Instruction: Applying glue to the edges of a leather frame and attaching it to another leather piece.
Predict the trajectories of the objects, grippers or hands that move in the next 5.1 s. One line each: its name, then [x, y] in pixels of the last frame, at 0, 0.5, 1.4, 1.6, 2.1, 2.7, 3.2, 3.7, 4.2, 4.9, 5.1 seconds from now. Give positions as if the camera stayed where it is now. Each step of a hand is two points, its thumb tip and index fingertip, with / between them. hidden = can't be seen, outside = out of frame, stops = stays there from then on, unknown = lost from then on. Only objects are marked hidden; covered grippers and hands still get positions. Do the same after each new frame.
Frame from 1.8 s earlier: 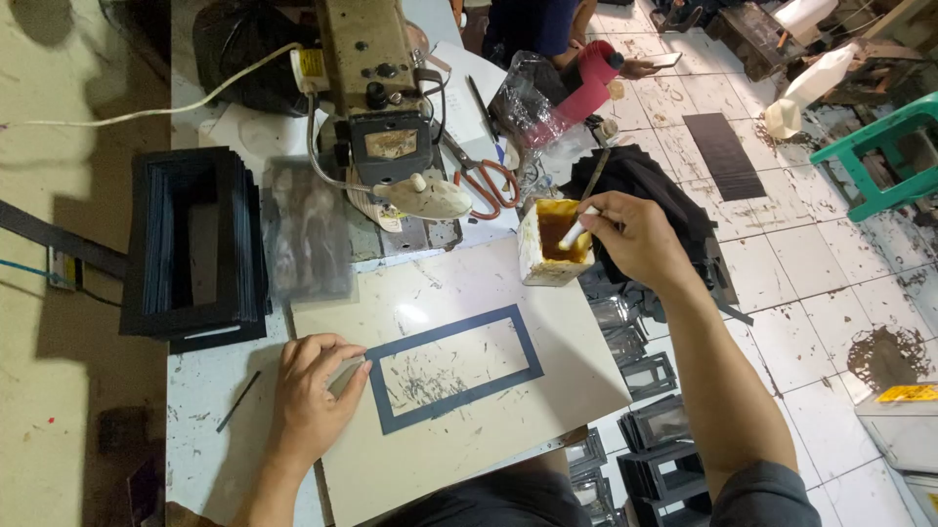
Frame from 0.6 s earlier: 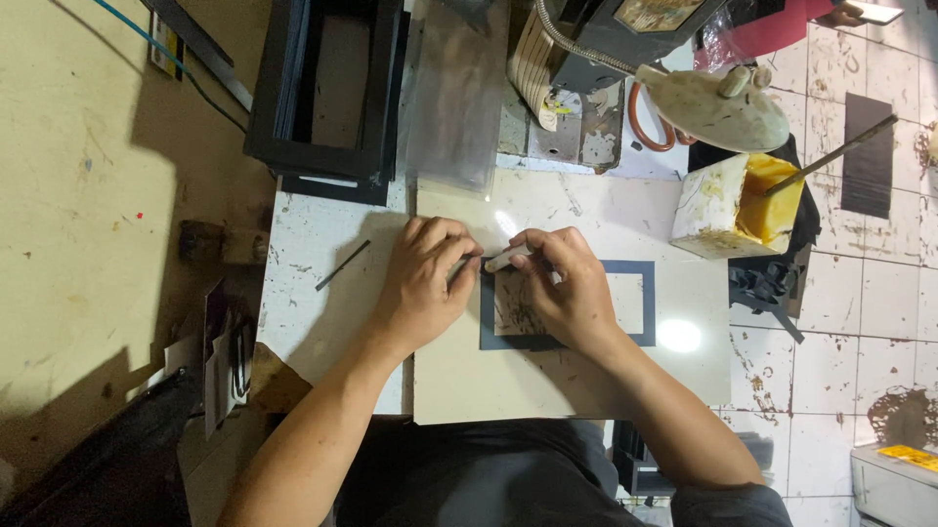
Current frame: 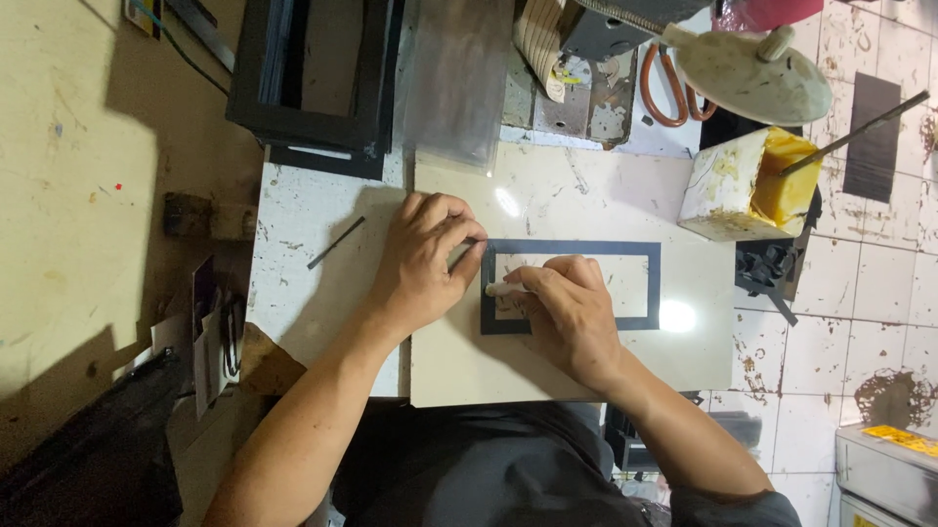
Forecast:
dark rectangular leather frame: [572, 285] [572, 285] [531, 290] [516, 292] [538, 293] stops
small white glue applicator: [506, 288] [505, 328] [758, 173] [772, 180] [723, 238] [525, 185] [525, 186] [520, 234] [508, 298] [519, 187] [515, 219]
left hand: [485, 249]/[475, 244] [479, 243]/[475, 239] [478, 296]/[496, 282] [465, 266]/[462, 210] [486, 282]/[494, 180] [487, 255]/[487, 155] [489, 253]/[486, 151] [485, 253]/[489, 153] [489, 251]/[485, 156] stops
right hand: [518, 295]/[512, 276] [516, 343]/[506, 325] [762, 171]/[772, 159] [789, 173]/[789, 162] [745, 230]/[736, 207] [536, 180]/[537, 168] [539, 179]/[537, 169] [534, 235]/[529, 214] [522, 303]/[517, 282] [531, 183]/[535, 167] [528, 214]/[530, 194]

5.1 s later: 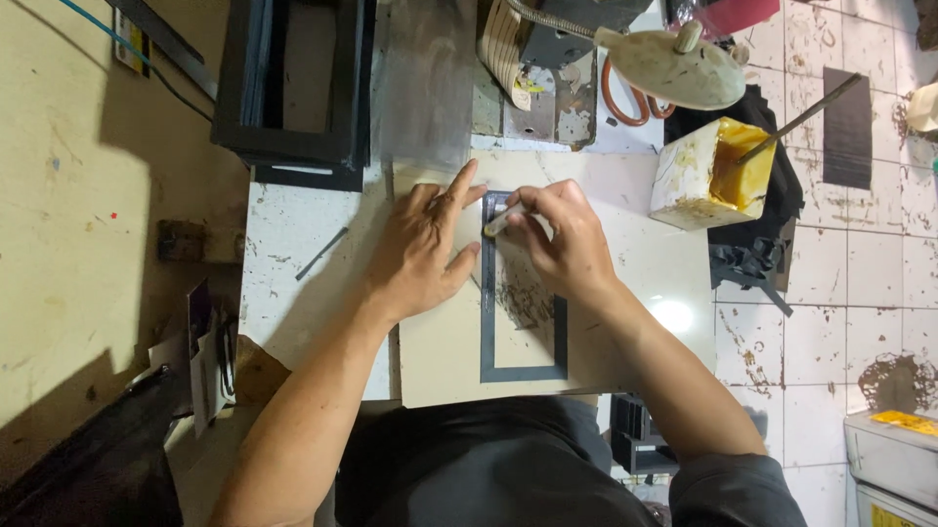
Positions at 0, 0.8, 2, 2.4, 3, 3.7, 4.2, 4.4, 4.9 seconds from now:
dark rectangular leather frame: [525, 287] [525, 287] [502, 279] [513, 279] [534, 282] [534, 282] [534, 282] [534, 282] [530, 273]
small white glue applicator: [503, 221] [497, 359] [720, 158] [740, 174] [470, 253] [467, 279] [467, 323] [489, 345] [731, 167]
left hand: [475, 251]/[466, 159] [478, 246]/[461, 161] [449, 359]/[460, 342] [431, 305]/[409, 249] [431, 253]/[408, 206] [441, 254]/[404, 196] [439, 250]/[404, 193] [436, 251]/[405, 193] [500, 320]/[517, 305]
right hand: [514, 215]/[514, 197] [515, 365]/[505, 349] [732, 152]/[734, 140] [758, 164]/[749, 159] [486, 249]/[478, 233] [483, 279]/[470, 265] [492, 340]/[468, 319] [518, 362]/[490, 341] [745, 165]/[747, 150]

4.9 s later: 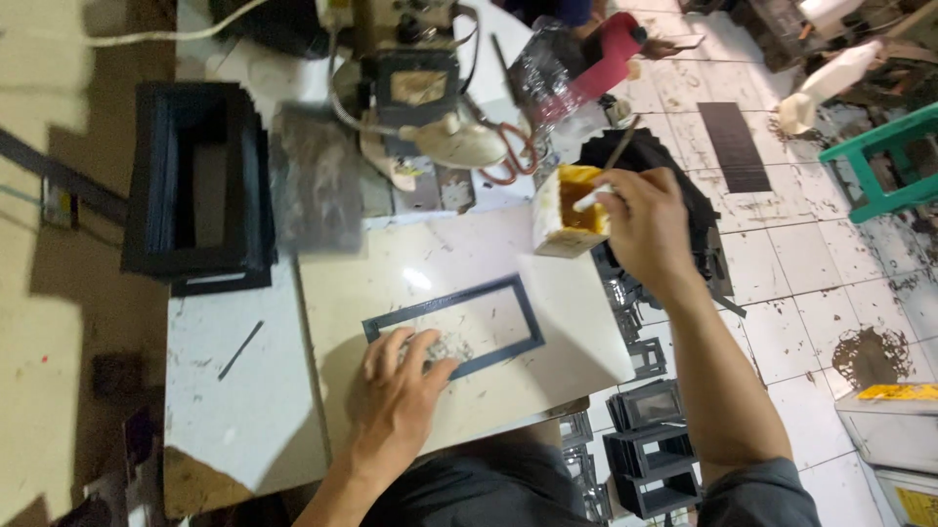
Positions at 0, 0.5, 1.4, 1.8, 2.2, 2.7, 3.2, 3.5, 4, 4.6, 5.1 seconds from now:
dark rectangular leather frame: [453, 332] [452, 345] [443, 345] [443, 345] [443, 345] [443, 345] [443, 345] [443, 345] [439, 355] [443, 365] [430, 343]
small white glue applicator: [591, 199] [588, 199] [409, 270] [396, 265] [400, 295] [414, 361] [429, 430] [468, 433] [490, 233] [482, 227] [482, 227]
left hand: [440, 383]/[451, 364] [409, 367]/[358, 318] [373, 289]/[348, 240] [371, 294]/[355, 245] [378, 300]/[360, 246] [389, 302]/[362, 249] [390, 302]/[375, 257] [388, 301]/[373, 253] [373, 318]/[361, 262] [365, 349]/[346, 296] [356, 395]/[328, 345]
right hand: [600, 195]/[597, 183] [594, 188]/[590, 188] [421, 262]/[411, 250] [402, 260]/[399, 247] [421, 293]/[402, 279] [440, 366]/[417, 352] [456, 445]/[435, 426] [496, 438]/[481, 425] [498, 267]/[491, 236] [516, 358]/[524, 306] [521, 331]/[533, 289]

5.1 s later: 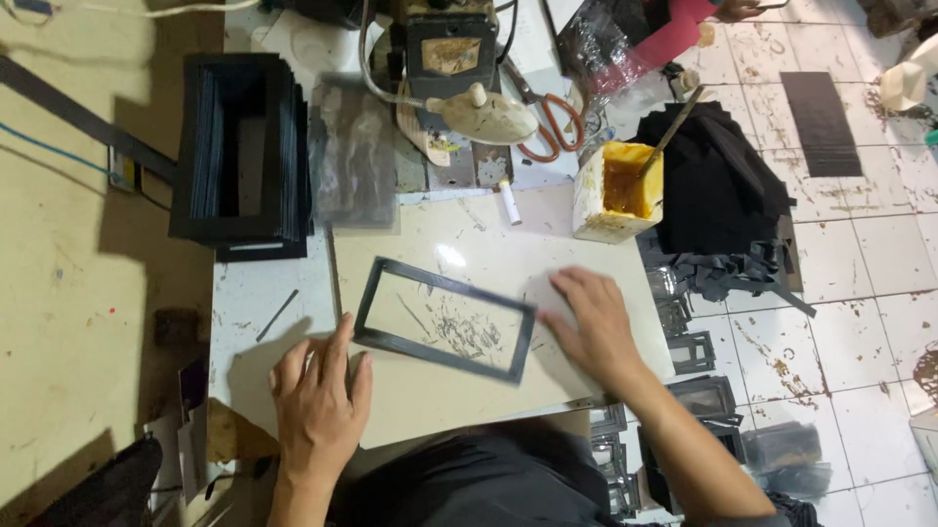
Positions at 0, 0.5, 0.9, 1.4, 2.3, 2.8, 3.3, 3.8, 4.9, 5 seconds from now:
dark rectangular leather frame: [444, 321] [461, 339] stops
clear plastic sheet: hidden hidden [342, 156] [351, 161] [347, 158] [413, 392] [460, 367] [468, 346] [458, 335] [459, 336]
left hand: [371, 363]/[347, 314] [365, 363]/[344, 320] [377, 229]/[355, 179] [376, 218]/[368, 205] [317, 142]/[315, 155] [330, 424]/[323, 398] [367, 419]/[375, 396] [389, 373]/[387, 387] [384, 352]/[377, 367] [383, 352]/[376, 368]
right hand: [540, 316]/[556, 274] [558, 278]/[541, 254] [560, 274]/[551, 252] [562, 277]/[556, 258] [457, 284]/[443, 265] [485, 354]/[481, 283] [565, 384]/[562, 379] [571, 348]/[571, 350] [553, 331]/[556, 334] [554, 331]/[557, 334]

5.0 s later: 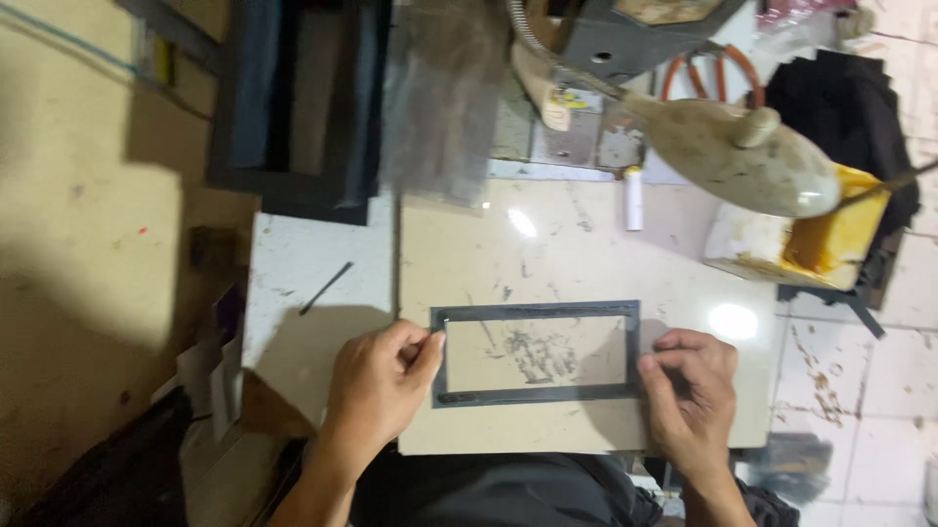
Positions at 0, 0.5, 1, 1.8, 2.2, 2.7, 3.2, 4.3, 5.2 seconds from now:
left hand: [441, 340]/[428, 356] [439, 343]/[422, 355] [437, 343]/[421, 359] [428, 340]/[406, 346] [589, 431]/[600, 393] [560, 462]/[567, 435] [447, 413]/[416, 386] [457, 414]/[433, 375] [409, 412]/[375, 354]
right hand: [645, 361]/[647, 365] [638, 359]/[644, 367] [637, 355]/[646, 366] [670, 359]/[687, 354] [667, 378]/[703, 356] [646, 389]/[675, 367] [673, 387]/[686, 366] [670, 377]/[676, 350] [622, 389]/[647, 360]

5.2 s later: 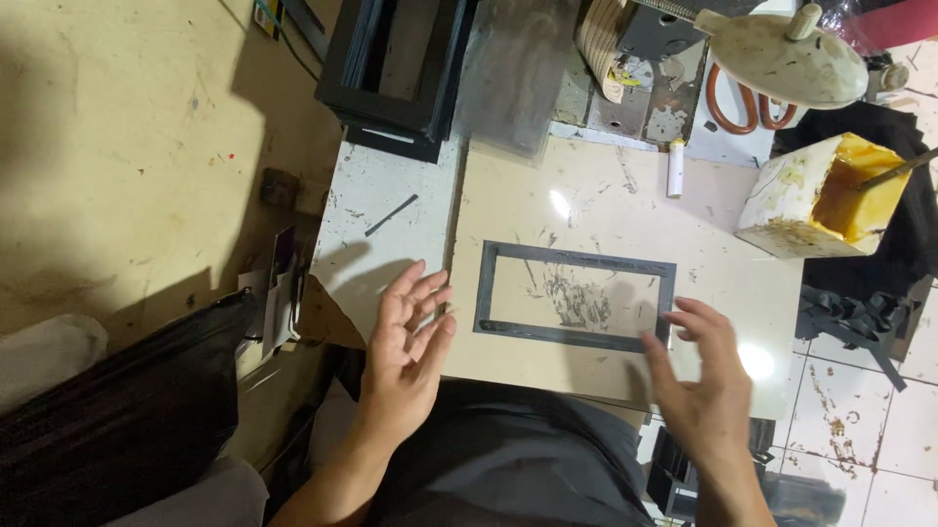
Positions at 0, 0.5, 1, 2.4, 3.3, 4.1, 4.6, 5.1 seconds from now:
clear plastic sheet: [576, 297] [576, 297] [577, 300] outside [702, 358] [590, 315] stops
left hand: [451, 323]/[429, 269] [456, 330]/[437, 269] [471, 334]/[439, 273] [503, 338]/[488, 269] [744, 477]/[710, 439] [492, 324]/[478, 342] [496, 320]/[481, 331] [497, 319]/[479, 329]
right hand: [642, 342]/[668, 315] [505, 345]/[513, 303] [519, 337]/[500, 314] outside [743, 332]/[723, 283] [694, 337]/[692, 335] stops

